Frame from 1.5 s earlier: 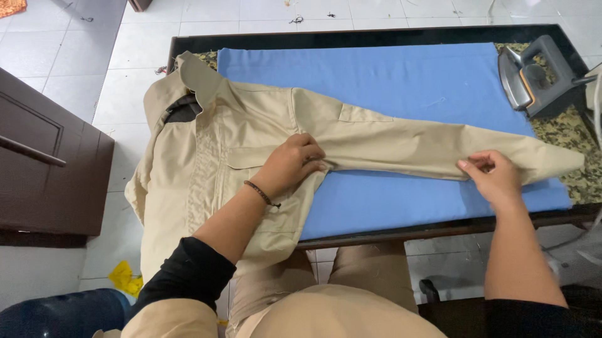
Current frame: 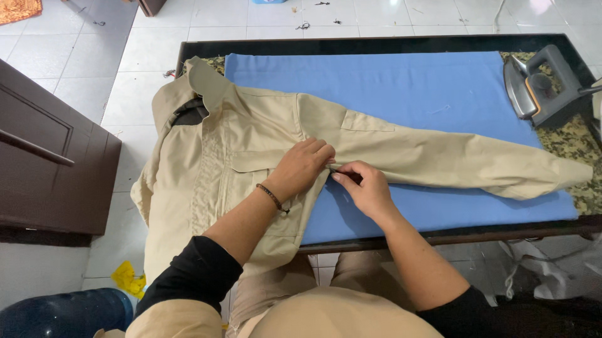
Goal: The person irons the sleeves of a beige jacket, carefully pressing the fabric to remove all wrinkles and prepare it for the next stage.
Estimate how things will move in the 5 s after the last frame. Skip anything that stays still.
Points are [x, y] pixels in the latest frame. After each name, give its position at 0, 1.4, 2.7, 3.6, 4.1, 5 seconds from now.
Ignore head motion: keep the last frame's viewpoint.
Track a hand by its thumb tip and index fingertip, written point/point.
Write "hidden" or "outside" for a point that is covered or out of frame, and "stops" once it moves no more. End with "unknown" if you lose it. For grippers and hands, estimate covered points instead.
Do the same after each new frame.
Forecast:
beige jacket: [282, 141] [282, 143] [287, 161] stops
red and green thread snips: [350, 176] [348, 180] [402, 187] [403, 192] stops
left hand: [331, 160]/[329, 156] [331, 162]/[327, 161] [258, 215]/[255, 216] [241, 252]/[242, 259] [210, 204]/[210, 207] [173, 210]/[181, 220]
right hand: [334, 175]/[339, 173] [338, 184]/[344, 173] [381, 184]/[382, 186] [382, 187]/[380, 190] stops

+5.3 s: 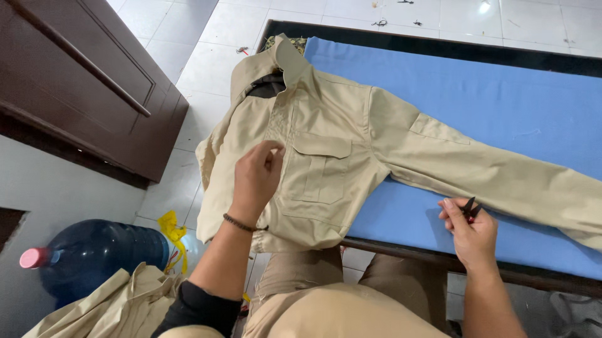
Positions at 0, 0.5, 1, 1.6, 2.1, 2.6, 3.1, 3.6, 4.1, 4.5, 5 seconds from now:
beige jacket: [353, 146] [353, 145] [354, 145] [352, 140] [352, 140] [352, 140] [352, 140] [352, 140] [352, 140] [352, 140] [354, 127]
red and green thread snips: [469, 211] [470, 214] [472, 211] [473, 211] [472, 210] [469, 209] [471, 207] [541, 224] outside outside outside
left hand: [280, 152]/[281, 153] [283, 113]/[272, 112] [283, 109]/[276, 117] [198, 116]/[197, 126] [264, 175]/[263, 179] [310, 256]/[322, 244] [315, 228]/[295, 236] [406, 140]/[408, 122] [403, 142]/[399, 120] [386, 132]/[378, 111] [401, 199]/[407, 146]

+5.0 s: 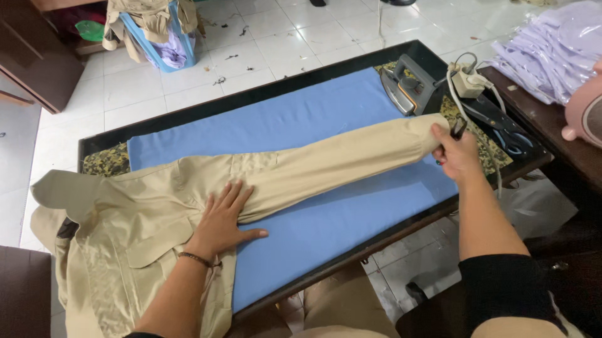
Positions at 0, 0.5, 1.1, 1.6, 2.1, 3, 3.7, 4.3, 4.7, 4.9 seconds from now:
beige jacket: [183, 207] [194, 200] [197, 202] [195, 203] [196, 202] [194, 203] [201, 204] [201, 204] [204, 209] [204, 209]
red and green thread snips: [458, 129] [447, 158] [424, 194] [411, 204] [420, 201] [435, 215] [446, 147] [433, 149] [373, 118] [330, 118]
left hand: [271, 236]/[254, 188] [281, 183]/[277, 174] [379, 186]/[393, 151] [352, 204]/[355, 167] [355, 202]/[347, 179] [366, 199]/[379, 185] [306, 189]/[299, 159] [278, 149]/[280, 143] [336, 184]/[324, 153] [335, 184]/[324, 152]
right hand: [434, 125]/[438, 134] [418, 158]/[427, 153] [389, 193]/[392, 184] [385, 196]/[393, 173] [404, 191]/[399, 175] [396, 196]/[397, 198] [435, 139]/[439, 151] [426, 148]/[435, 157] [375, 125]/[370, 108] [330, 123]/[325, 108]

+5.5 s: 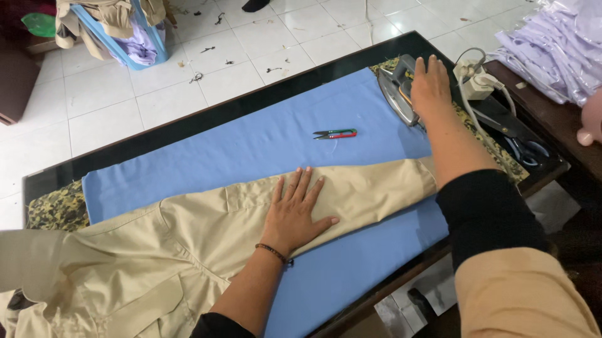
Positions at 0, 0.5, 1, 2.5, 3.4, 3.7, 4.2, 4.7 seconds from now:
gray clothes iron: [403, 92] [440, 105] [428, 180] [394, 196] [392, 185] [370, 203] [348, 207] [299, 211]
left hand: [338, 218]/[322, 178] [339, 221]/[321, 180] [337, 226]/[321, 185] [217, 220]/[208, 198] [188, 211]/[193, 201] [201, 215]/[196, 201] stops
right hand: [418, 91]/[421, 57] [422, 85]/[455, 77] [422, 158]/[451, 156] [387, 167]/[413, 165] [380, 168]/[409, 164] [356, 202]/[391, 191] [326, 198]/[353, 187] [275, 210]/[307, 191]

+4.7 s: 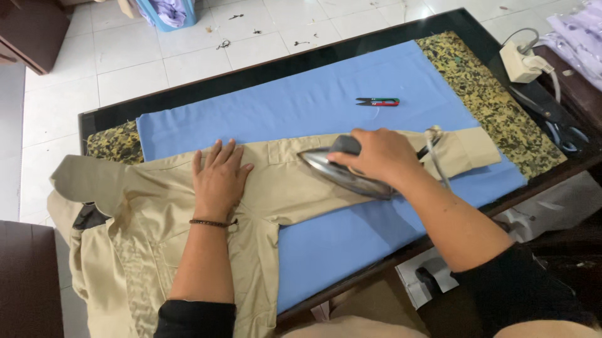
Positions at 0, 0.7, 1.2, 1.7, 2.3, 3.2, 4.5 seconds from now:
beige jacket: [240, 207] [240, 207] [240, 207] [240, 207] [224, 209] [231, 210] [231, 210]
gray clothes iron: [348, 166] [366, 187] [314, 170] [298, 176] [275, 176] [274, 173] [252, 188]
left hand: [253, 165]/[241, 149] [256, 174]/[239, 148] [263, 193]/[238, 149] [199, 160]/[195, 153] [191, 153]/[186, 152] [107, 171]/[101, 164] [197, 158]/[189, 150]
right hand: [330, 160]/[356, 148] [353, 192]/[372, 171] [299, 158]/[318, 142] [280, 163]/[302, 148] [256, 161]/[281, 154] [254, 158]/[277, 150] [231, 172]/[240, 145]

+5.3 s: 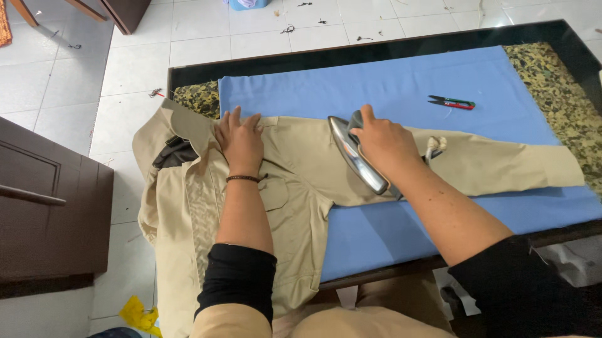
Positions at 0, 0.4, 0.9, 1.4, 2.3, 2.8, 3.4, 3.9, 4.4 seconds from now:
gray clothes iron: [364, 153] [389, 154] [444, 166] [455, 162] [506, 200] [550, 174] [558, 165] [557, 170] [491, 186]
left hand: [263, 124]/[254, 119] [313, 143]/[301, 121] [315, 144]/[303, 121] [374, 186]/[367, 157] [378, 190]/[370, 157] [377, 192]/[370, 158] [375, 192]/[373, 156] [373, 192]/[372, 158] [346, 239]/[339, 196]
right hand: [357, 131]/[369, 116] [384, 133]/[398, 121] [447, 142]/[465, 131] [455, 141]/[472, 131] [506, 185]/[522, 171] [560, 149]/[592, 139] [562, 143]/outside [562, 147]/outside [484, 168]/[507, 170]

